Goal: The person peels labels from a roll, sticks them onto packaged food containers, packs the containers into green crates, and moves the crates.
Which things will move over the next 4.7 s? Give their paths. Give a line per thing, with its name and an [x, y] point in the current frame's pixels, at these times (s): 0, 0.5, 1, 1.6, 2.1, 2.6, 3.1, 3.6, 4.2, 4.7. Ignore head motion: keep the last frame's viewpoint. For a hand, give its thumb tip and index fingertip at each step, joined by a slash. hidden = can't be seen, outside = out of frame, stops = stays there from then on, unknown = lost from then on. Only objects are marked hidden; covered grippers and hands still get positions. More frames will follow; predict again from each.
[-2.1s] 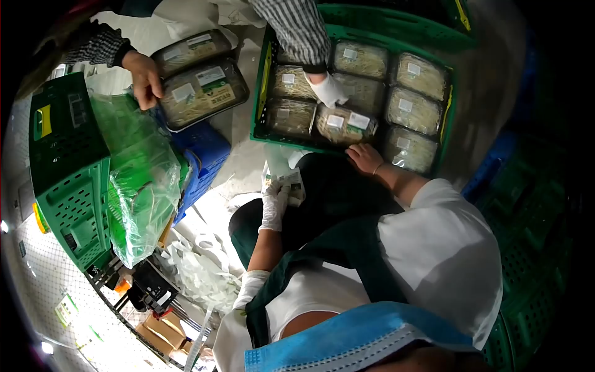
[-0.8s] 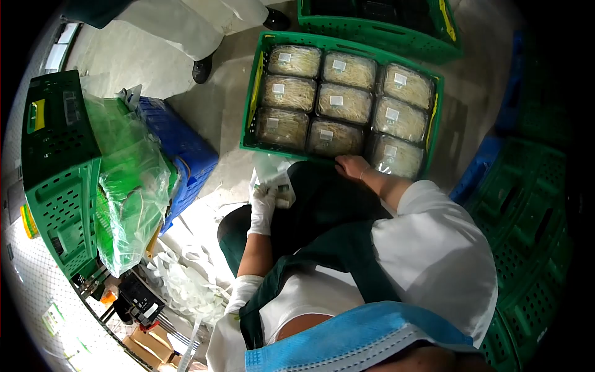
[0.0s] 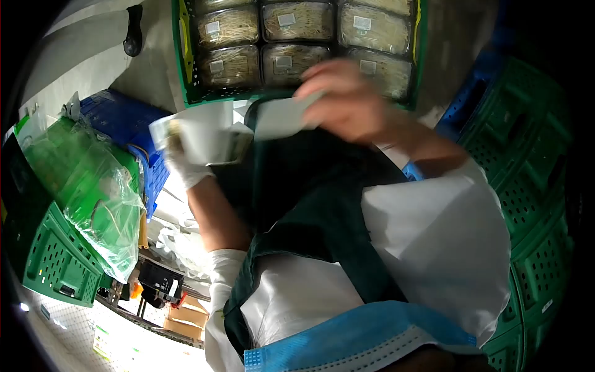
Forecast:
strip of labels on white backing paper: [200, 135] [218, 130] [265, 110] [244, 132] [259, 99] [250, 109] [239, 144] [223, 150] [211, 156] [191, 158]
green, white and tan product label: [284, 116] [393, 79] [389, 75] [389, 75] [389, 75] [389, 75] [389, 75] [389, 75] [389, 75] hidden
green, white and tan product label: hidden hidden [299, 113] [385, 33] stops
green, white and tan product label: hidden hidden hidden [248, 136] [265, 114] [269, 119] outside outside stops
green, white and tan product label: hidden hidden hidden hidden hidden hidden [239, 129] [224, 126] [228, 115] [230, 65]
green, white and tan product label: hidden hidden hidden hidden hidden hidden [241, 174] [240, 160] [219, 142] [204, 129]
left hand: [168, 134]/[174, 123] [203, 127]/[202, 123] [291, 113]/[295, 95] [242, 135]/[243, 125] [255, 114]/[258, 112] [254, 107]/[254, 110] [235, 145]/[235, 134] [222, 144]/[211, 117] [211, 154]/[208, 149] [179, 162]/[178, 155]
right hand: [324, 108]/[319, 107] [394, 73]/[390, 59] [315, 114]/[314, 95] [385, 29]/[386, 14] [274, 93]/[270, 67] [273, 107]/[271, 99] outside [336, 6]/outside [219, 92]/[224, 88] [230, 77]/[223, 58]

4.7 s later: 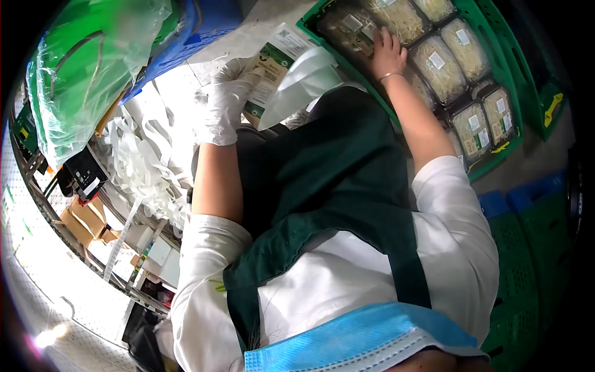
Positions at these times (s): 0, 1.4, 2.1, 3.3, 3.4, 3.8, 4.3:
strip of labels on white backing paper: [277, 82] [314, 80] [291, 79] [261, 76] [261, 65] [276, 59] [254, 102]
green, white and tan product label: [277, 58] [403, 20] stops
green, white and tan product label: [257, 104] [331, 60] outside stops
left hand: [260, 73]/[260, 63] [312, 83]/[314, 69] [284, 80]/[285, 77] [239, 67]/[222, 36] [245, 64]/[228, 32] [242, 58]/[245, 35] [168, 77]/[166, 72]
right hand: [362, 47]/[375, 28] [361, 54]/[355, 46] outside [268, 57]/[262, 52] [275, 61]/[277, 58] [282, 56]/[302, 59] [301, 97]/[310, 93]

